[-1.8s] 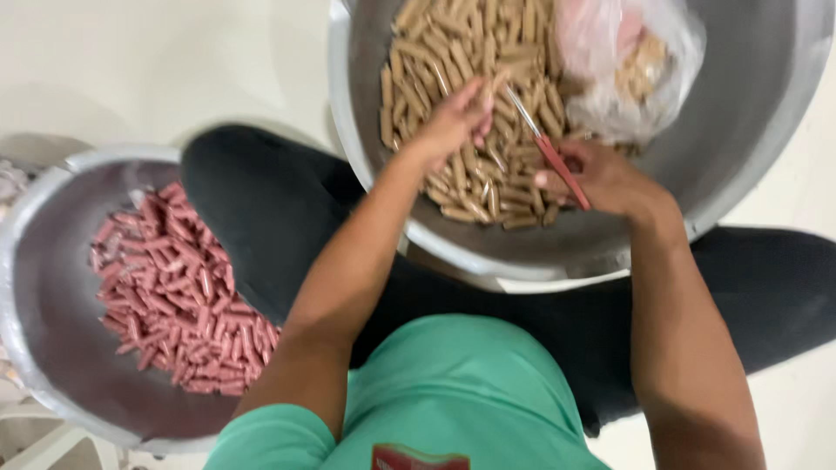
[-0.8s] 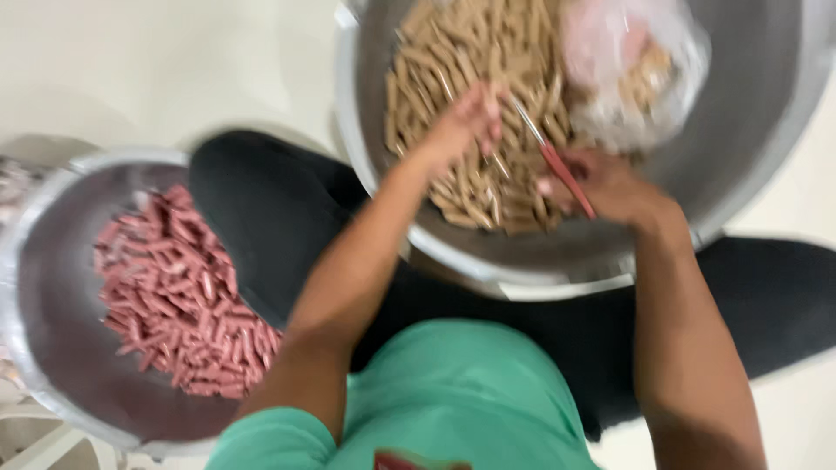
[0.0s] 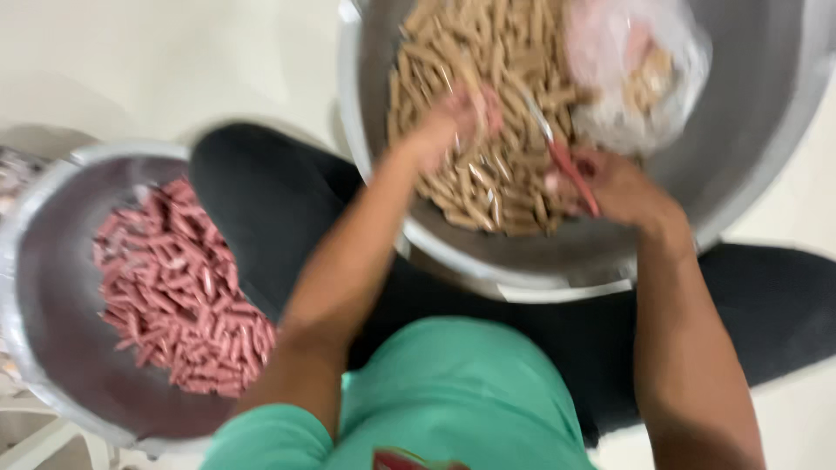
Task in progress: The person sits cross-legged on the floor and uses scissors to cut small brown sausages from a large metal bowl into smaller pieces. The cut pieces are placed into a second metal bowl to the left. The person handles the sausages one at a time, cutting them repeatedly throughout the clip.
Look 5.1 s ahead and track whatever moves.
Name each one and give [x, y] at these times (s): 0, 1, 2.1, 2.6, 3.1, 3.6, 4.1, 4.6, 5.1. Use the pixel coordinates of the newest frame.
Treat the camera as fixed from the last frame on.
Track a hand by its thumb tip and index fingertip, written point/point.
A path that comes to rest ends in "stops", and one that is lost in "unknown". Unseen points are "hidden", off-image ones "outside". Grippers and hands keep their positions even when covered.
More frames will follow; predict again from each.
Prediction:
red-handled scissors: [555, 146] [554, 154] [545, 168] [540, 172] [568, 157] [604, 155] [659, 140] [634, 134] [654, 126]
string of brown sausages: [475, 107] [493, 101] [500, 121] [505, 136] [483, 122] [572, 101] [624, 80] [609, 73] [586, 76]
left hand: [487, 104]/[493, 93] [498, 121]/[499, 121] [508, 133]/[535, 123] [512, 160]/[536, 160] [496, 134]/[500, 135] [574, 116]/[576, 99] [626, 91]/[630, 85] [613, 62]/[597, 62] [596, 55]/[572, 54]
right hand: [547, 180]/[549, 173] [540, 191]/[549, 182] [539, 209]/[541, 185] [532, 217]/[535, 191] [554, 204]/[559, 179] [580, 191]/[590, 167] [630, 165]/[635, 173] [603, 162]/[607, 156] [622, 152]/[622, 156]

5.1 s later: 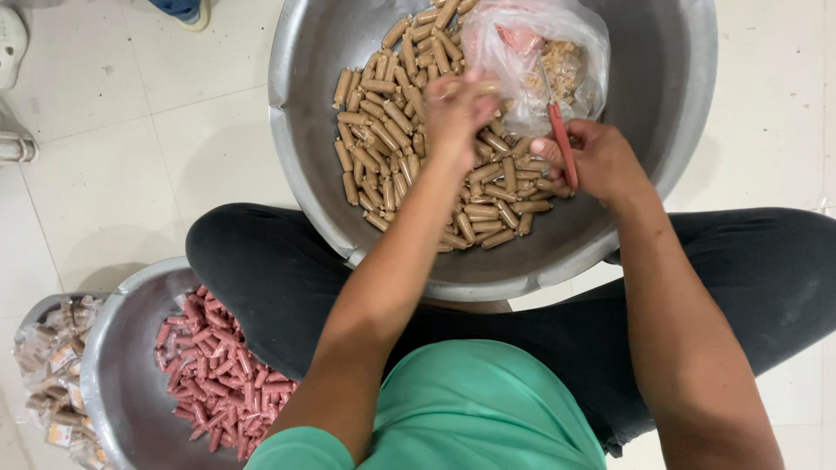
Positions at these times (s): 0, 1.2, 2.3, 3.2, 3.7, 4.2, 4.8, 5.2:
red-handled scissors: [554, 112] [540, 128] [555, 127] [559, 117] [579, 113] [615, 93] [616, 88] [565, 122]
small brown sausage: hidden [479, 106] [512, 96] hidden hidden hidden hidden hidden
string of brown sausages: hidden hidden hidden hidden hidden hidden [464, 235] [458, 152]
left hand: [478, 70]/[463, 75] [477, 120]/[485, 115] [510, 105]/[524, 82] [489, 126]/[474, 81] [456, 235]/[458, 224] [559, 187]/[550, 145] [444, 251]/[445, 262] [456, 170]/[460, 168]
right hand: [531, 145]/[540, 146] [526, 172]/[527, 154] [537, 164]/[550, 159] [540, 154]/[565, 152] [556, 152]/[577, 150] [580, 129]/[599, 118] [582, 130]/[611, 123] [545, 160]/[554, 144]

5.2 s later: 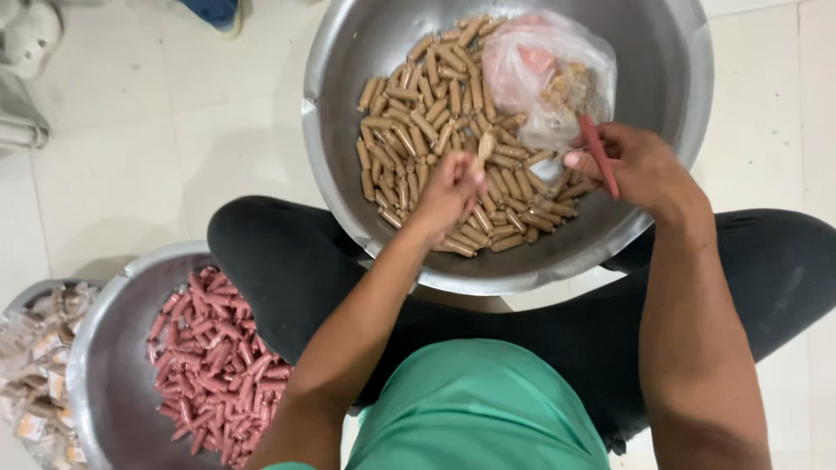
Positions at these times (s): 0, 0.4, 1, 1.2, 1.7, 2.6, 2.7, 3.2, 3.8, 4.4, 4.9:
red-handled scissors: [587, 128] [544, 153] [583, 138] [570, 149] [507, 174] [492, 183] [501, 176] [566, 144] [547, 154] [509, 168] [529, 154]
string of brown sausages: [482, 154] [507, 116] [495, 129] [484, 140] [469, 139] [428, 157] [448, 146] [530, 118] hidden hidden hidden
short string of brown sausages: hidden hidden hidden hidden hidden hidden hidden hidden [482, 138] [472, 151] [439, 152]
left hand: [479, 171]/[483, 170] [505, 125]/[514, 119] [525, 98]/[532, 94] [498, 152]/[504, 150] [466, 157]/[477, 142] [434, 165]/[426, 151] [457, 160]/[454, 138] [536, 125]/[539, 119] [489, 148]/[498, 132] [472, 164]/[478, 136] [456, 168]/[438, 139]
right hand: [568, 160]/[574, 149] [534, 192]/[543, 173] [562, 168]/[578, 168] [557, 181]/[567, 172] [502, 211]/[512, 209] [479, 219]/[492, 193] [491, 211]/[501, 191] [550, 179]/[565, 167] [544, 190]/[547, 183] [503, 200]/[512, 191] [526, 189]/[530, 173]

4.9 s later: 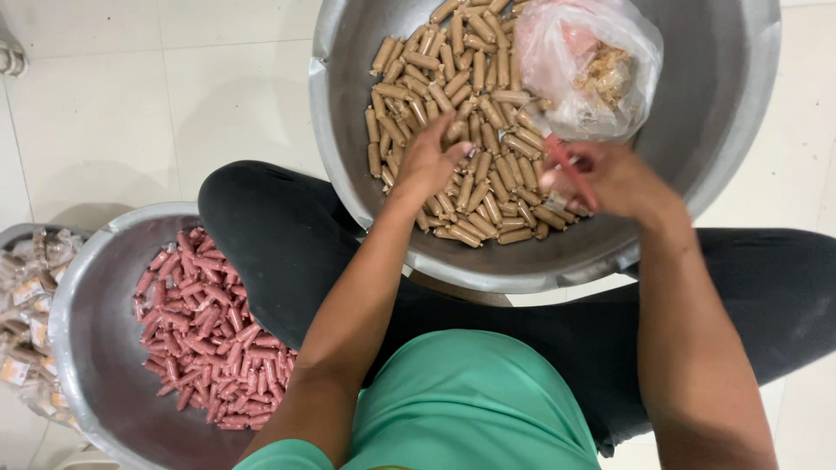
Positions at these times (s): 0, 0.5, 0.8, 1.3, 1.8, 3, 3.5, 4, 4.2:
red-handled scissors: [555, 148] [668, 97] [627, 121] [607, 123] [641, 112] [582, 162] [561, 116] [662, 93] [593, 143]
small brown sausage: hidden hidden [511, 100] [575, 88] [509, 95] hidden hidden hidden hidden
string of brown sausages with loose casing: hidden hidden hidden hidden hidden [543, 157] [531, 147] [386, 128] [494, 94]
left hand: [471, 153]/[455, 117] [497, 114]/[517, 86] [502, 106]/[505, 112] [565, 96]/[585, 73] [505, 99]/[511, 83] [563, 139]/[578, 159] [532, 194]/[539, 152] [384, 159]/[392, 147] [492, 119]/[497, 125]
right hand: [546, 186]/[552, 168] [632, 134]/[635, 123] [601, 157]/[609, 155] [581, 155]/[590, 156] [611, 141]/[615, 149] [556, 216]/[564, 178] [526, 174]/[541, 166] [617, 140]/[624, 110] [572, 191]/[568, 161]

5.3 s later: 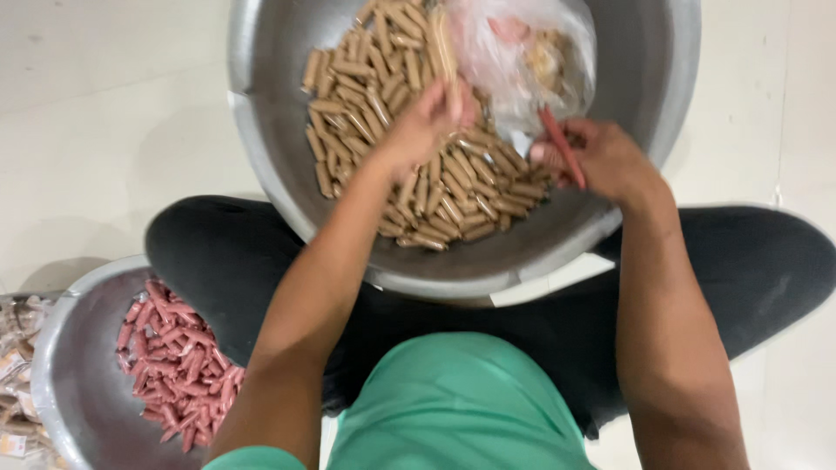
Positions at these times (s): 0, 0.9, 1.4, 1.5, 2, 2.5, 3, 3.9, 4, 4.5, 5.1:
red-handled scissors: [549, 124] [438, 187] [455, 168] [450, 171] [440, 166] [443, 160] [507, 141] [566, 128] [576, 120] [477, 164] [446, 151]
string of brown sausages with loose casing: [449, 81] [387, 158] [366, 136] [376, 124] [385, 154] [367, 145] [473, 116] hidden hidden hidden hidden
long string of brown sausages: hidden hidden hidden hidden hidden hidden hidden [477, 138] [471, 133] [416, 116] [348, 154]
left hand: [467, 106]/[475, 101] [383, 172]/[398, 170] [369, 135]/[377, 131] [381, 140]/[381, 123] [380, 166]/[395, 151] [379, 145]/[372, 138] [459, 123]/[479, 102] [516, 103]/[532, 95] [496, 78]/[513, 53] [410, 126]/[420, 106] [323, 118]/[351, 98]
right hand: [531, 152]/[539, 149] [442, 238]/[449, 212] [455, 217]/[466, 189] [452, 213]/[461, 188] [441, 207]/[442, 182] [439, 200]/[446, 176] [492, 189]/[499, 162] [551, 162]/[562, 153] [557, 156]/[568, 150] [477, 209]/[478, 190] [442, 193]/[452, 176]

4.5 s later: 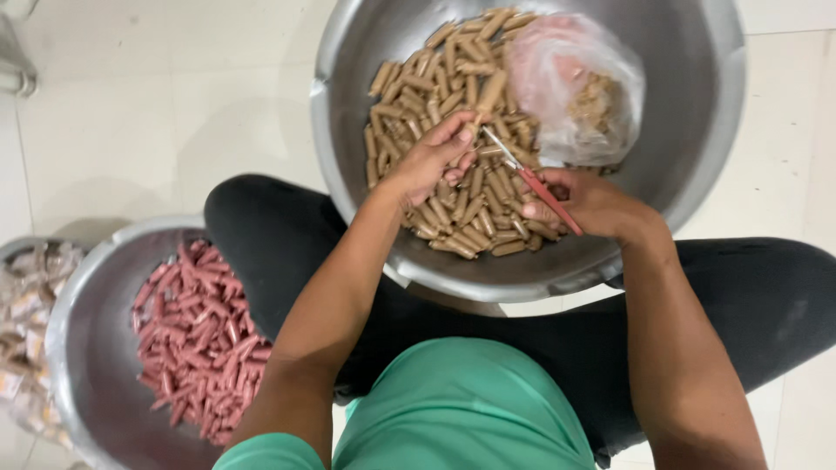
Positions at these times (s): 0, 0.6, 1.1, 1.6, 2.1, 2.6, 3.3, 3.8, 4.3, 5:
red-handled scissors: [526, 174] [500, 158] [500, 170] [507, 160] [505, 174] [507, 168] [571, 124] [494, 185] [499, 180] [549, 167]
long string of brown sausages: [475, 124] [411, 145] [454, 144] [420, 153] [462, 145] [448, 172] [323, 119] [433, 142] [465, 158] [514, 128]
left hand: [469, 131]/[480, 116] [398, 107]/[424, 96] [455, 146]/[470, 140] [403, 107]/[447, 99] [469, 156]/[483, 137] [456, 145]/[471, 137] [325, 97]/[340, 111] [432, 155]/[440, 130] [465, 172]/[477, 153] [517, 136]/[519, 114]
right hand: [521, 214]/[522, 199] [491, 194]/[498, 184] [495, 203]/[500, 189] [506, 196]/[509, 187] [500, 206]/[508, 188] [502, 203]/[510, 192] [553, 166]/[557, 152] [487, 217]/[493, 202] [494, 213]/[495, 193] [541, 205]/[539, 180]

